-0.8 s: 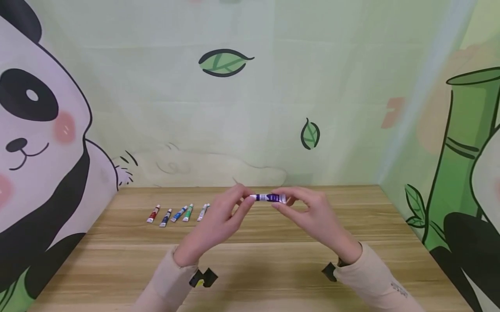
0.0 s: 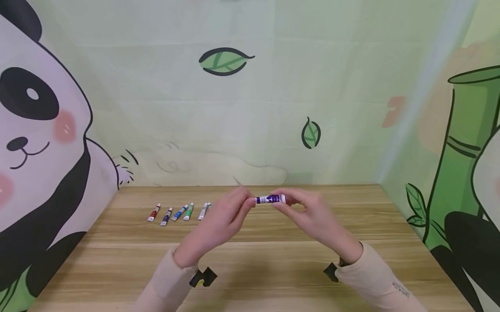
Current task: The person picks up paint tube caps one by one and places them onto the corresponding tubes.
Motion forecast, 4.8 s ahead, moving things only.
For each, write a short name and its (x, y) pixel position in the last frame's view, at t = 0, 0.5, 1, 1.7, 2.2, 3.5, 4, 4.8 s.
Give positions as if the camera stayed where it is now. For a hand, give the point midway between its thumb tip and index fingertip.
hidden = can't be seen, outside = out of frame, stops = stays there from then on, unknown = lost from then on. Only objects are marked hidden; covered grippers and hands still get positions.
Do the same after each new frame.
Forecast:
purple paint tube with white cap: (269, 199) (269, 199) (266, 200) (265, 201) (262, 200) (262, 198) (258, 195) (253, 197)

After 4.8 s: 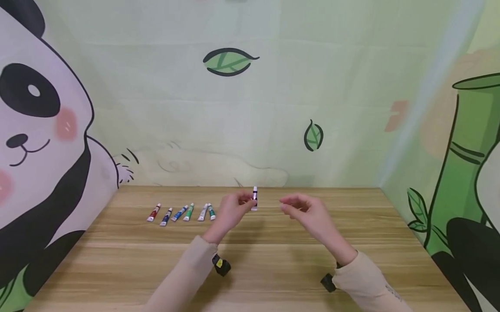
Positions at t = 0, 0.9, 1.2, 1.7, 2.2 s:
purple paint tube with white cap: (255, 198) (251, 211) (251, 212) (251, 214) (246, 215)
left hand: (253, 196) (249, 208) (248, 211) (246, 212) (242, 212)

